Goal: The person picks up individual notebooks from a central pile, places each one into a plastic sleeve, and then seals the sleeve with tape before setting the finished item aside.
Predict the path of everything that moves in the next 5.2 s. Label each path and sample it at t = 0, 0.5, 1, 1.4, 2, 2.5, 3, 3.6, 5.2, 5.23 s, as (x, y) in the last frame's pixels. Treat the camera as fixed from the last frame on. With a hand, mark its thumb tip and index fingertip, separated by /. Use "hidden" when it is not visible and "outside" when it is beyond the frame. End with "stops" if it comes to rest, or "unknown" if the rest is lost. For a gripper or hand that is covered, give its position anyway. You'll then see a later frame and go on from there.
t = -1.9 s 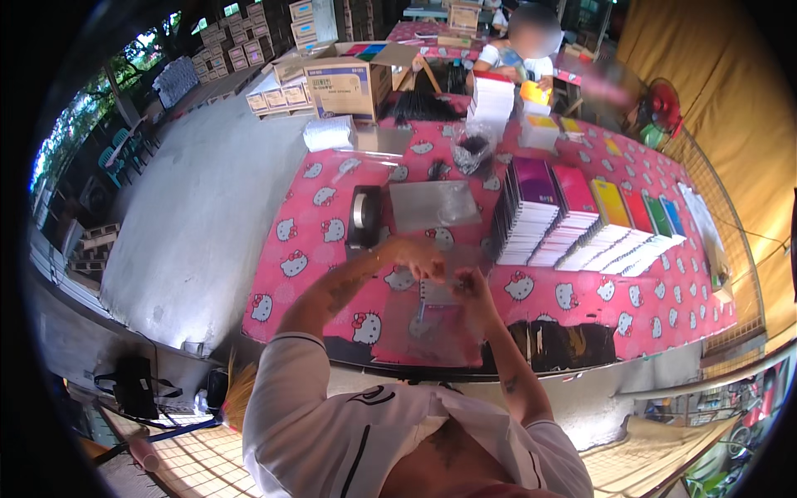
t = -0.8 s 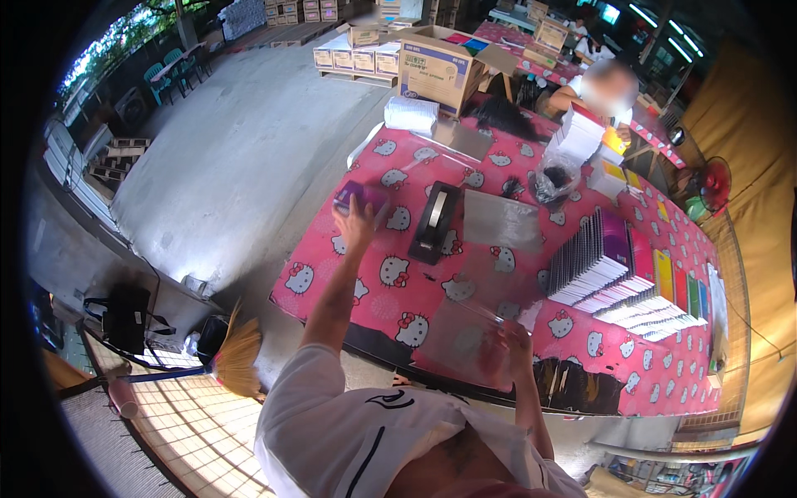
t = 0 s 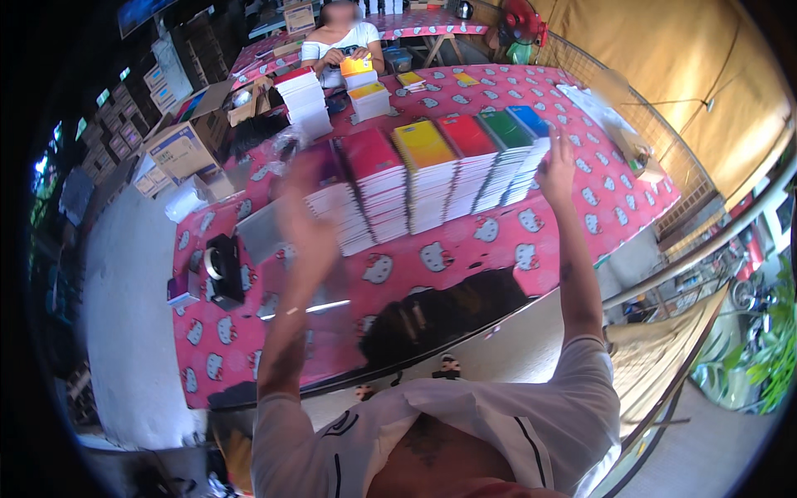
blue spiral notebook: (529, 121) (486, 269) (528, 263) (528, 263) (528, 263) (528, 263) (528, 263) (528, 263) hidden hidden
green spiral notebook: (503, 129) (524, 122) (482, 272) (482, 272) hidden hidden hidden hidden hidden hidden
red spiral notebook: (467, 136) (467, 136) (475, 129) (471, 280) (496, 281) (496, 281) hidden hidden hidden hidden
yellow spiral notebook: (423, 144) (423, 144) (423, 144) (453, 148) (518, 270) (518, 270) (518, 270) (518, 270) hidden hidden
pink spiral notebook: (369, 153) (369, 153) (369, 153) (369, 153) (368, 152) (478, 279) (555, 277) (555, 277) hidden hidden
green spiral notebook: hidden hidden (505, 130) (505, 130) (505, 130) (505, 130) (474, 248) (442, 307) hidden hidden
red spiral notebook: hidden hidden hidden (463, 137) (463, 137) (463, 137) (467, 150) (453, 279) hidden hidden
left hand: (335, 193)/(305, 160) (525, 156)/(532, 139) (461, 214)/(449, 195) (450, 189)/(451, 170) (363, 186)/(361, 158) (466, 306)/(464, 279) (461, 203)/(464, 183) (331, 195)/(327, 172) (421, 321)/(391, 280) (419, 320)/(390, 280)
right hand: (548, 159)/(553, 127) (487, 293)/(479, 285) (466, 163)/(464, 141) (467, 304)/(463, 290) (445, 185)/(438, 177) (486, 215)/(479, 202) (492, 251)/(488, 238) (478, 261)/(479, 245) (416, 325)/(425, 275) (415, 324)/(425, 274)

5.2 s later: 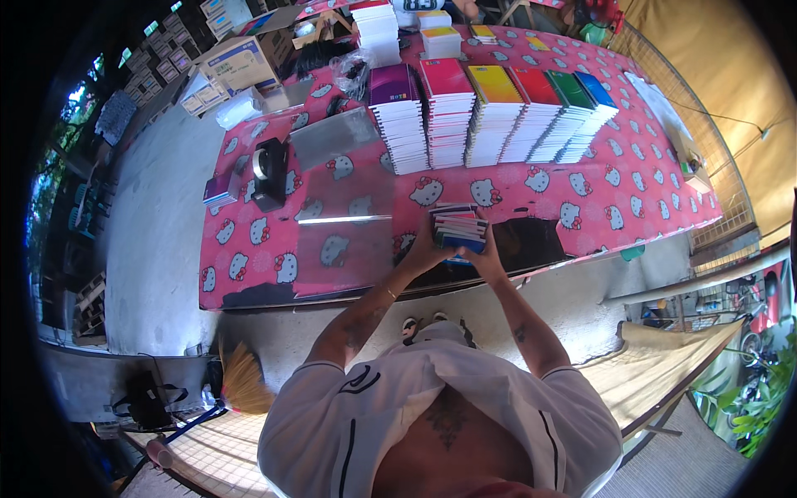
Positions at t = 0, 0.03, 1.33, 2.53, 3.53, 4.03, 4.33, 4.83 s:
bundle of assorted spiral notebooks: (458, 230) (459, 231) (467, 238) (346, 213) (338, 211) stops
clear plastic wrapping sheet: (345, 230) (345, 230) (345, 230) (345, 230) (343, 239) (338, 233) (330, 207) (338, 198)
left hand: (462, 249)/(442, 203) (461, 248)/(441, 203) (474, 257)/(462, 208) (334, 202)/(325, 217) (327, 279)/(326, 273) (319, 255)/(315, 250) (311, 214)/(310, 217) (340, 176)/(340, 175)
right hand: (457, 251)/(476, 207) (456, 250)/(476, 206) (449, 253)/(461, 221) (376, 207)/(378, 208) (382, 267)/(377, 260) (378, 249)/(377, 245) (364, 227)/(358, 208) (340, 252)/(334, 225)

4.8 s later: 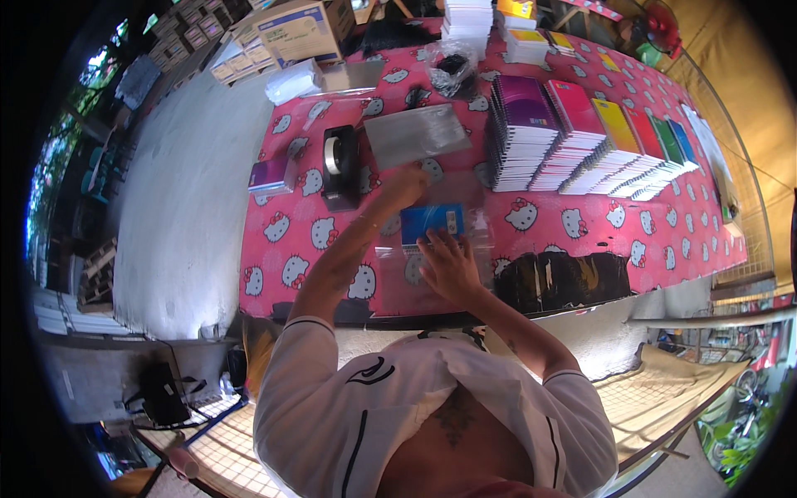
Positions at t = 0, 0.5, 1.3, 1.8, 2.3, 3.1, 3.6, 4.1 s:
clear plastic wrapping sheet: (432, 213) (437, 211) (435, 225) (433, 221) (432, 227) (433, 225) (440, 226) (434, 236)
left hand: (424, 182)/(422, 180) (436, 188)/(433, 178) (438, 231)/(439, 226) (435, 241)/(430, 224) (331, 182)/(333, 184) (436, 230)/(415, 234) (439, 242)/(437, 227) (327, 191)/(320, 185)
right hand: (425, 271)/(422, 241) (428, 270)/(423, 242) (429, 262)/(428, 236) (450, 248)/(448, 222) (452, 252)/(450, 226) (447, 254)/(446, 230) (443, 178)/(436, 191) (461, 235)/(452, 219)

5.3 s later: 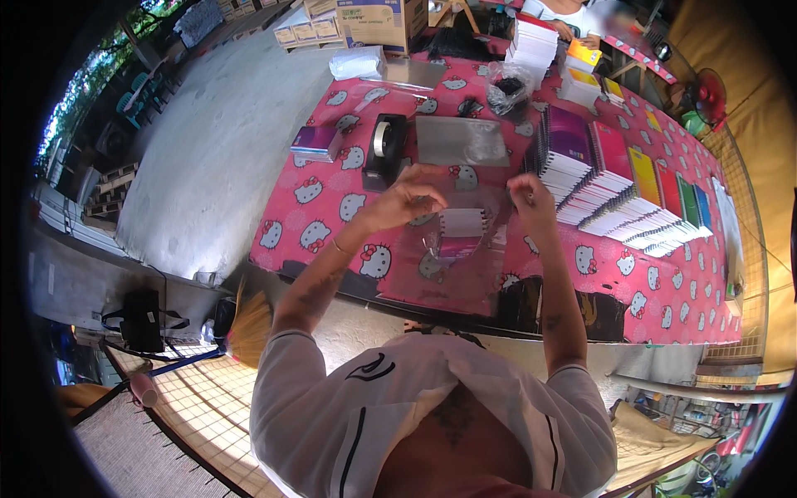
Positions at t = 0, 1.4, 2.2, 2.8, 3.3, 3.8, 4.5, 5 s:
bundle of assorted spiral notebooks: (462, 230) (457, 242) (460, 230) (458, 233) (468, 232) (465, 238) (465, 242) (460, 247)
left hand: (438, 212)/(445, 208) (455, 227)/(451, 217) (368, 168)/(369, 169) (457, 211)/(451, 205) (465, 235)/(469, 201) (447, 255)/(430, 221) (374, 168)/(375, 169) (432, 231)/(441, 220)
right hand: (499, 197)/(498, 188) (466, 237)/(468, 218) (469, 223)/(476, 206) (470, 224)/(478, 205) (487, 228)/(488, 221) (465, 257)/(472, 224) (458, 253)/(460, 225) (450, 253)/(455, 235)

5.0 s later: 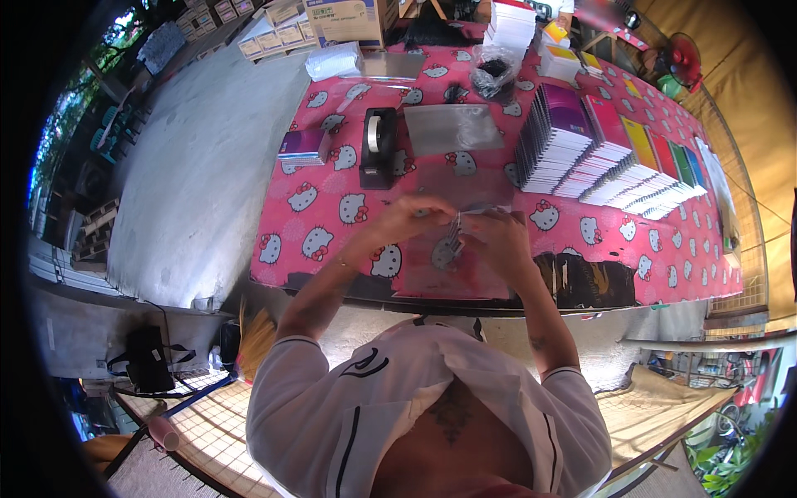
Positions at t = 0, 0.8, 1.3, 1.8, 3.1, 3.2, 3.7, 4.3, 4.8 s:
bundle of assorted spiral notebooks: (476, 233) (473, 234) (471, 234) (474, 239) (473, 228) (472, 230) (471, 227) (287, 141) (294, 137)
clear plastic wrapping sheet: (471, 224) (473, 224) (470, 221) (474, 232) (473, 228) (472, 230) (471, 227) (287, 141) (294, 137)
left hand: (442, 221)/(450, 209) (478, 219)/(485, 208) (460, 215)/(460, 198) (469, 232)/(472, 216) (425, 186)/(422, 182) (470, 210)/(467, 201) (449, 225)/(448, 204) (276, 141)/(283, 151) (283, 138)/(283, 154)
right hand: (465, 241)/(467, 222) (479, 230)/(475, 212) (474, 215)/(467, 186) (480, 232)/(482, 216) (481, 220)/(485, 201) (481, 219)/(486, 200) (511, 211)/(500, 200) (506, 220)/(502, 216) (538, 232)/(535, 227)

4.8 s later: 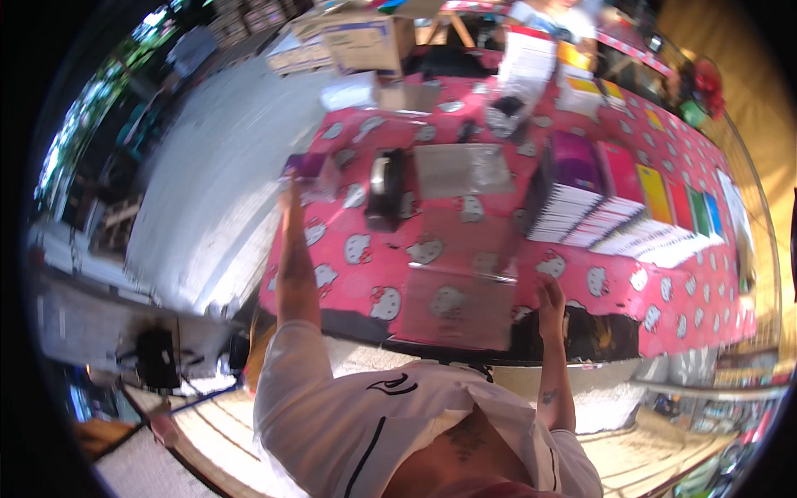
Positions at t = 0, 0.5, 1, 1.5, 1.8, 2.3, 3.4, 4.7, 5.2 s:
bundle of assorted spiral notebooks: (308, 169) (398, 195) stops
clear plastic wrapping sheet: (308, 169) (398, 195) stops
blue spiral notebook: (712, 213) (714, 213) (716, 289) (612, 318) (634, 316) (634, 316) hidden hidden hidden
blue spiral notebook: hidden hidden (750, 245) (683, 350) (722, 367) (722, 367) (722, 367) hidden hidden
pink spiral notebook: hidden (622, 171) (622, 171) (622, 171) (622, 171) (641, 240) (590, 314) (610, 302) hidden
yellow spiral notebook: (655, 194) (655, 194) (655, 194) (655, 194) (655, 194) (655, 194) (648, 310) (602, 347) (602, 347)
green spiral notebook: hidden (700, 214) (700, 214) (700, 214) (700, 214) (700, 214) (700, 214) (586, 313) (586, 315)
left hand: (295, 170)/(296, 184) (672, 257)/(681, 227) (708, 237)/(718, 221) (643, 300)/(639, 293) (640, 248)/(648, 231) (631, 258)/(645, 218) (658, 280)/(651, 270) (575, 347)/(588, 334) (542, 171)/(505, 155)
right hand: (541, 283)/(539, 277) (704, 245)/(720, 224) (719, 295)/(721, 294) (617, 290)/(615, 283) (664, 238)/(673, 219) (659, 259)/(666, 234) (600, 332)/(605, 317) (642, 291)/(644, 284) (659, 242)/(666, 240)

